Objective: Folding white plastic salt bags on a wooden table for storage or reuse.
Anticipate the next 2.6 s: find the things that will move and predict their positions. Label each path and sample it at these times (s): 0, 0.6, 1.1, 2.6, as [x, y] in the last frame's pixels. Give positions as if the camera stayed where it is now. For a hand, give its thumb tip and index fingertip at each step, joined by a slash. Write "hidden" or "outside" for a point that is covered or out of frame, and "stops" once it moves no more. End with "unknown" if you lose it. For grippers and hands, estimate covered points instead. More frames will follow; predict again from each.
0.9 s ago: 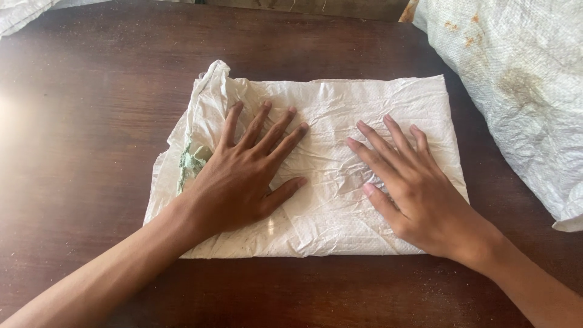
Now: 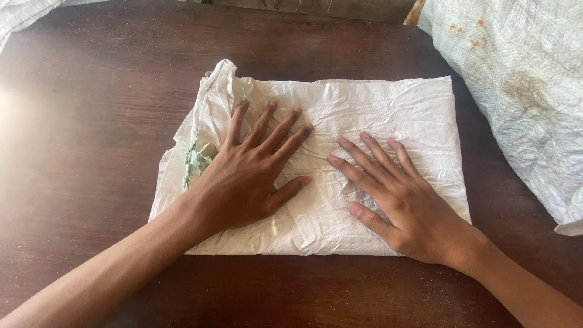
right hand: [348, 210]/[333, 156] [351, 208]/[337, 156] [344, 227]/[324, 171] [342, 228]/[323, 173]

